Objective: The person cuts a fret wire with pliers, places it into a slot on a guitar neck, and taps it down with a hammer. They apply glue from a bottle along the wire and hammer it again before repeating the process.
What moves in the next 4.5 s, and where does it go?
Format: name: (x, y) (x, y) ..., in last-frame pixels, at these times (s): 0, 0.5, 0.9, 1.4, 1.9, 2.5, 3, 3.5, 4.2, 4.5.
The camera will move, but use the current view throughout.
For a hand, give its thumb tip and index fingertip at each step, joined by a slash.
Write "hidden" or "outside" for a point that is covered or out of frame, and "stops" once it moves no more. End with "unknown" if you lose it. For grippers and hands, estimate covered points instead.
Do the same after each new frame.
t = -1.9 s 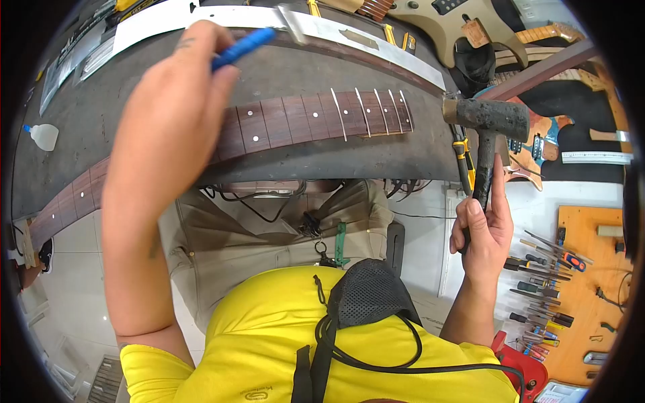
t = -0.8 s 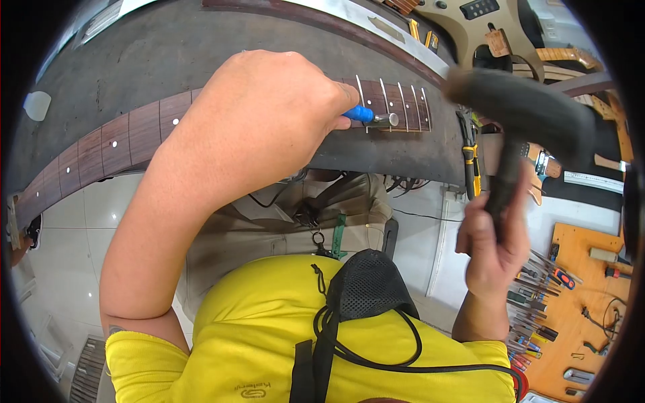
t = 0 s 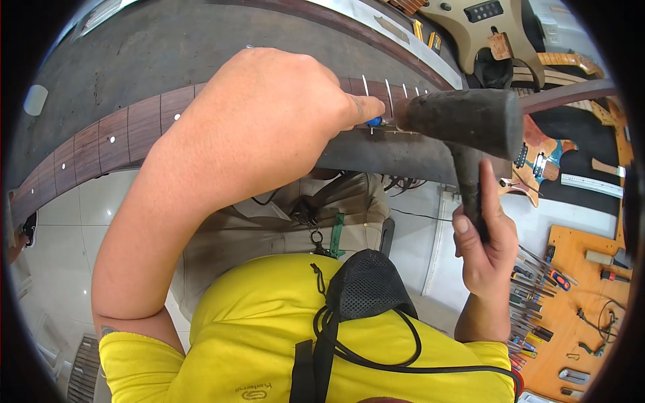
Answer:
black mallet: (464, 143) (523, 156) (533, 139) (522, 134) (462, 155) (481, 148) (493, 136) (486, 131) (469, 150) (486, 145)
blue-handled metal fret setter: (374, 122) (372, 117) (370, 112) (376, 109) (372, 120) (369, 114) (374, 72) (377, 119) (370, 114) (370, 108)
left hand: (334, 114)/(361, 102) (330, 108)/(357, 97) (337, 108)/(355, 93) (340, 100)/(358, 80) (343, 105)/(356, 97) (342, 108)/(355, 90) (351, 80)/(344, 60) (352, 120)/(346, 100) (349, 117)/(356, 95) (349, 110)/(353, 88)
right hand: (463, 215)/(490, 164) (473, 215)/(510, 168) (499, 208)/(531, 156) (496, 206)/(529, 156) (458, 223)/(483, 166) (463, 212)/(497, 160) (471, 203)/(506, 152) (470, 201)/(499, 150) (459, 228)/(485, 168) (465, 217)/(492, 158)

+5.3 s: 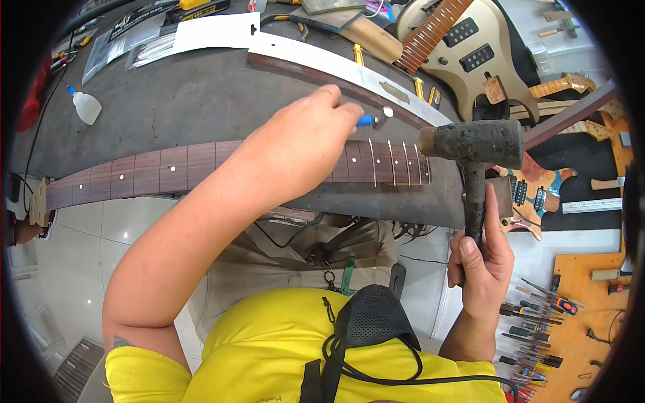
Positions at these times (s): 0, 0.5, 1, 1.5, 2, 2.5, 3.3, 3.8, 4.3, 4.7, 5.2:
black mallet: (474, 163) (443, 138) (472, 130) (446, 131) (438, 140) (440, 144) (447, 157) (469, 165) (470, 180) (450, 179) (488, 162)
blue-handled metal fret setter: (365, 121) (367, 136) (368, 135) (369, 136) (368, 138) (368, 140) (369, 147) (369, 151) (372, 160) (373, 167) (369, 150)
left hand: (345, 125)/(353, 107) (333, 138)/(352, 121) (330, 141)/(353, 123) (331, 136)/(355, 118) (334, 134)/(357, 120) (335, 139)/(358, 123) (334, 144)/(361, 131) (334, 146)/(360, 136) (339, 156)/(361, 146) (345, 159)/(364, 150) (345, 145)/(357, 131)
right hand: (463, 234)/(483, 187) (454, 205)/(472, 157) (462, 199)/(483, 154) (449, 203)/(464, 153) (461, 201)/(480, 156) (450, 209)/(467, 162) (462, 224)/(487, 182) (451, 228)/(472, 182) (451, 238)/(474, 195) (439, 243)/(462, 195) (469, 222)/(497, 181)

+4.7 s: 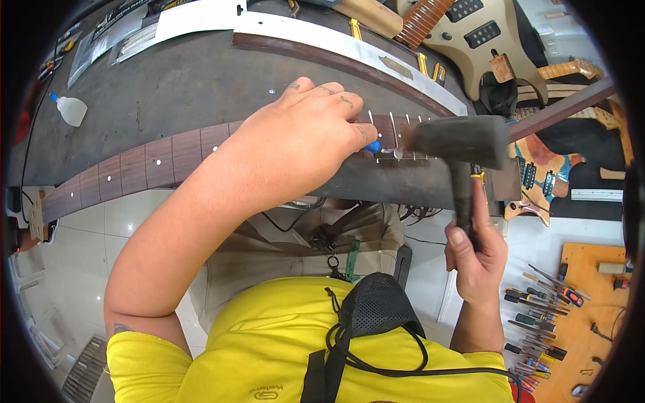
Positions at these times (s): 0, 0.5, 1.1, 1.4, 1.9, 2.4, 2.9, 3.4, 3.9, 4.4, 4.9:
black mallet: (459, 160) (500, 143) (527, 152) (522, 142) (474, 130) (448, 131) (446, 127) (499, 100) (447, 101) (432, 95) (467, 72)
blue-handled metal fret setter: (374, 147) (368, 129) (370, 138) (371, 135) (371, 130) (369, 127) (368, 125) (368, 118) (366, 112) (362, 107) (363, 105)
left hand: (342, 139)/(364, 129) (342, 124)/(355, 108) (339, 134)/(362, 119) (336, 134)/(358, 117) (333, 126)/(358, 112) (331, 124)/(357, 109) (328, 122)/(357, 107) (327, 118)/(352, 104) (327, 109)/(351, 94) (326, 105)/(348, 93) (327, 108)/(346, 94)
right hand: (447, 230)/(472, 178) (480, 208)/(510, 165) (487, 216)/(521, 171) (485, 213)/(515, 163) (469, 212)/(485, 158) (472, 202)/(491, 150) (476, 196)/(498, 144) (483, 180)/(504, 130) (477, 173)/(492, 120) (481, 163)/(496, 109) (470, 162)/(485, 101)

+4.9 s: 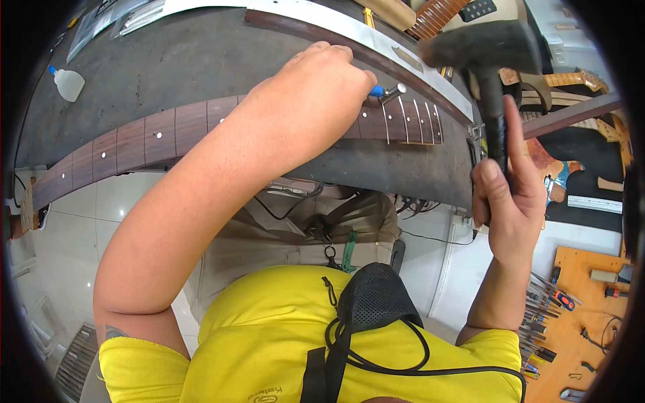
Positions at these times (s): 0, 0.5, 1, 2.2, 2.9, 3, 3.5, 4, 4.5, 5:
black mallet: (487, 71) (454, 85) (493, 70) (478, 109) (496, 149) (462, 146) (514, 152) (474, 156) (479, 157) (478, 106)
blue-handled metal fret setter: (377, 92) (377, 89) (377, 87) (381, 104) (385, 123) (384, 123) (386, 68) (230, 51) (230, 55) (177, 64)
left hand: (341, 92)/(360, 80) (349, 84)/(361, 76) (347, 86)/(364, 72) (342, 99)/(367, 85) (350, 116)/(372, 105) (351, 118)/(373, 108) (363, 85)/(378, 70) (210, 46)/(215, 32) (211, 55)/(223, 33) (254, 114)/(265, 70)
right hand: (484, 157)/(500, 100) (482, 153)/(496, 102) (488, 151)/(501, 100) (471, 188)/(495, 139) (468, 215)/(499, 167) (465, 211)/(496, 166) (489, 199)/(518, 166) (466, 189)/(480, 169) (474, 186)/(474, 172) (467, 107)/(465, 102)

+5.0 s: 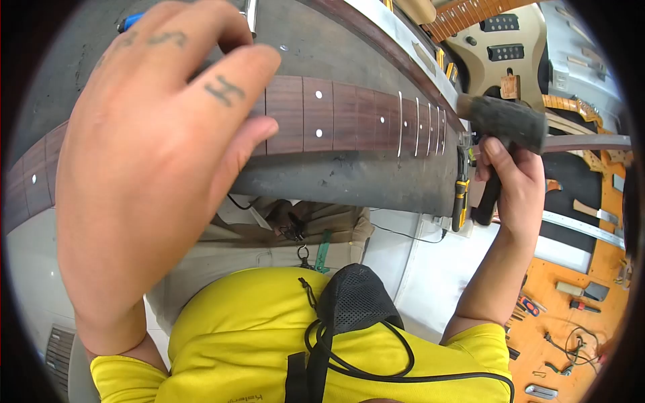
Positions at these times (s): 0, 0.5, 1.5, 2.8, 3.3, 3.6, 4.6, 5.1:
black mallet: (501, 135) (455, 83) (452, 80) (539, 141) (558, 157) (531, 126) (571, 122) (505, 76)
blue-handled metal fret setter: (131, 22) (131, 22) (131, 22) (417, 91) (426, 84) (415, 93) (416, 86) (411, 90)
left hand: (245, 112)/(277, 45) (241, 157)/(267, 61) (231, 165)/(265, 64) (384, 86)/(389, 66) (395, 82)/(381, 68) (390, 89)/(384, 69) (391, 84)/(382, 67) (385, 86)/(382, 66)
right hand: (491, 134)/(486, 125) (437, 83)/(437, 87) (420, 91)/(429, 86) (534, 160)/(524, 135) (551, 197)/(537, 143) (525, 183)/(537, 127) (553, 162)/(563, 117) (484, 148)/(501, 103)

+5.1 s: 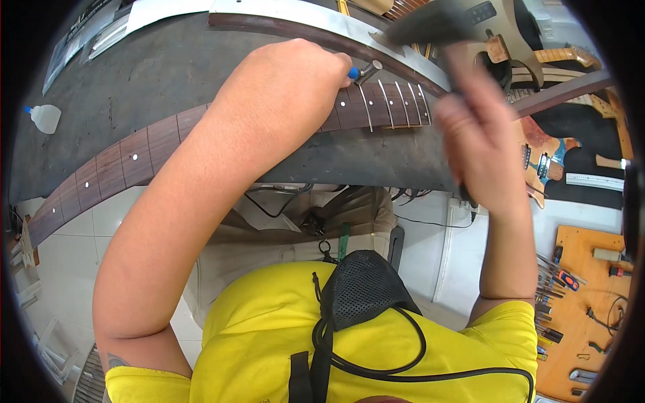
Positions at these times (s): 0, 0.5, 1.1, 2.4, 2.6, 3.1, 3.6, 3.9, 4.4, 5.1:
black mallet: (438, 28) (462, 50) (489, 95) (539, 136) (477, 137) (496, 107) (559, 132) (485, 123) (537, 119) (491, 106)
blue-handled metal fret setter: (354, 74) (357, 78) (371, 100) (367, 112) (370, 110) (374, 110) (369, 114) (371, 112) (369, 108) (365, 97)
left hand: (334, 77)/(332, 62) (337, 79)/(333, 66) (353, 103)/(355, 85) (347, 112)/(351, 97) (351, 108)/(351, 93) (351, 112)/(351, 94) (347, 118)/(352, 101) (350, 112)/(355, 95) (346, 110)/(350, 93) (347, 99)/(345, 86)
right hand: (442, 102)/(450, 55) (453, 112)/(456, 65) (496, 138)/(499, 97) (510, 183)/(505, 129) (461, 179)/(470, 139) (503, 175)/(502, 121) (521, 194)/(555, 136) (477, 187)/(503, 127) (507, 182)/(539, 130) (487, 177)/(498, 117)

